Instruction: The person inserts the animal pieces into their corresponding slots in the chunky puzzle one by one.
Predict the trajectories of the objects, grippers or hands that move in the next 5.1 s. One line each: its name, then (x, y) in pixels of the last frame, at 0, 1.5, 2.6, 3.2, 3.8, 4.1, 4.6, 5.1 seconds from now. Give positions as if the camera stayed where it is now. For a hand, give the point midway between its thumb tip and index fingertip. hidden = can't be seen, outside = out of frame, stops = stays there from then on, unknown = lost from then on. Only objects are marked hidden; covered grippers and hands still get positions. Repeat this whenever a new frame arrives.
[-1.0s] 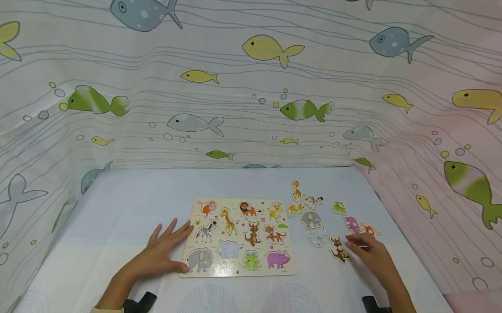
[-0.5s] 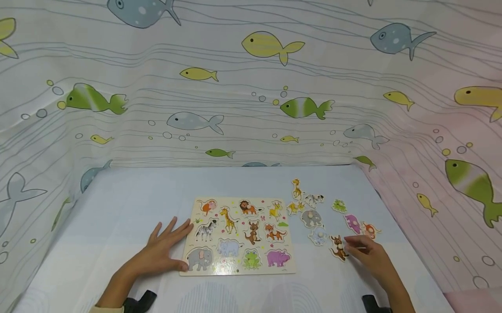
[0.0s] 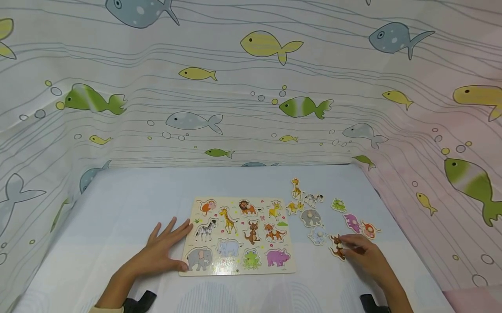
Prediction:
brown kangaroo puzzle piece: (337, 247) (338, 247) (323, 236) (303, 231) (284, 228) (273, 230) (265, 233) (254, 233)
right hand: (337, 245) (336, 246) (320, 237) (300, 230) (280, 227) (269, 227) (258, 230) (251, 232)

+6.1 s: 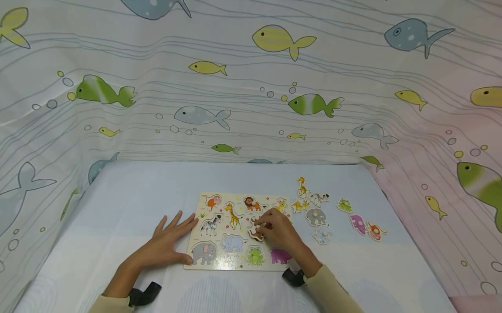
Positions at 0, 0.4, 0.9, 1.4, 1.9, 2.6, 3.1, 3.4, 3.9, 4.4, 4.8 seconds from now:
right hand: (252, 229) (252, 228) (253, 228) (251, 230) (251, 230) (255, 223) (297, 213) (326, 215) (359, 222) (375, 228) (374, 231)

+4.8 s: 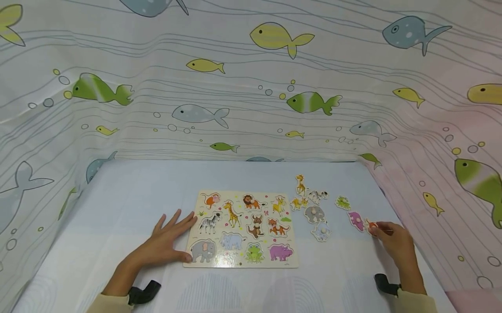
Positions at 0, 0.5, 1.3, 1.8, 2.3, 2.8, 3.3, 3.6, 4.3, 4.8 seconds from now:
orange monkey puzzle piece: (373, 227) (373, 227) (373, 227) (373, 226) (373, 225) (372, 223) (373, 220) (371, 219) stops
right hand: (372, 228) (372, 229) (372, 229) (372, 231) (373, 230) (372, 227) (371, 223) (369, 222) (366, 221) (366, 219)

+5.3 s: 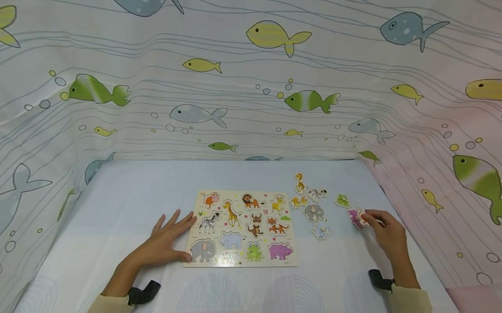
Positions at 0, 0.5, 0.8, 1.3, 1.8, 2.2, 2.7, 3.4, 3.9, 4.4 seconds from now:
orange monkey puzzle piece: (364, 217) (361, 215) (354, 212) (335, 206) (309, 205) (299, 205) (294, 206) (277, 205) (262, 205) (247, 204)
right hand: (363, 215) (360, 212) (350, 210) (329, 204) (304, 203) (295, 205) (289, 205) (273, 205) (257, 204) (242, 203)

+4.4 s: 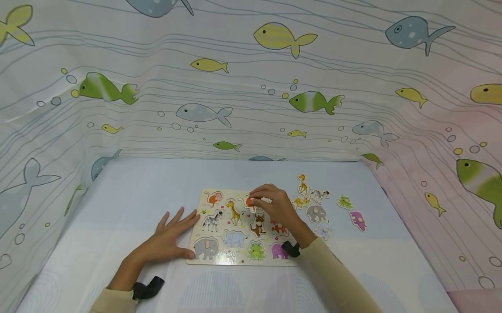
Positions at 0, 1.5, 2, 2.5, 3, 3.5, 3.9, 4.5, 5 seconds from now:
orange monkey puzzle piece: (250, 203) (219, 197) (212, 197) (212, 197) (212, 198) (210, 195) (208, 192) (211, 199) (212, 199)
right hand: (246, 202) (212, 197) (206, 196) (206, 194) (208, 197) (206, 193) (203, 191) (207, 197) (208, 199)

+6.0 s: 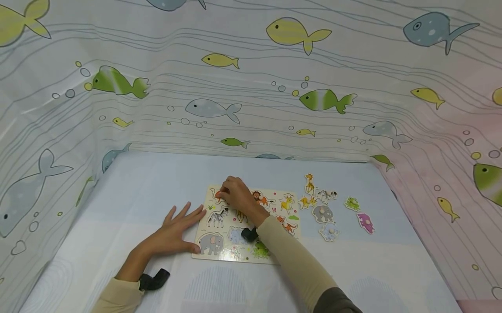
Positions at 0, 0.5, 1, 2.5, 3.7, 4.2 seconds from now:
right hand: (213, 196) (213, 195) (213, 194) (305, 181) (374, 209) (373, 216)

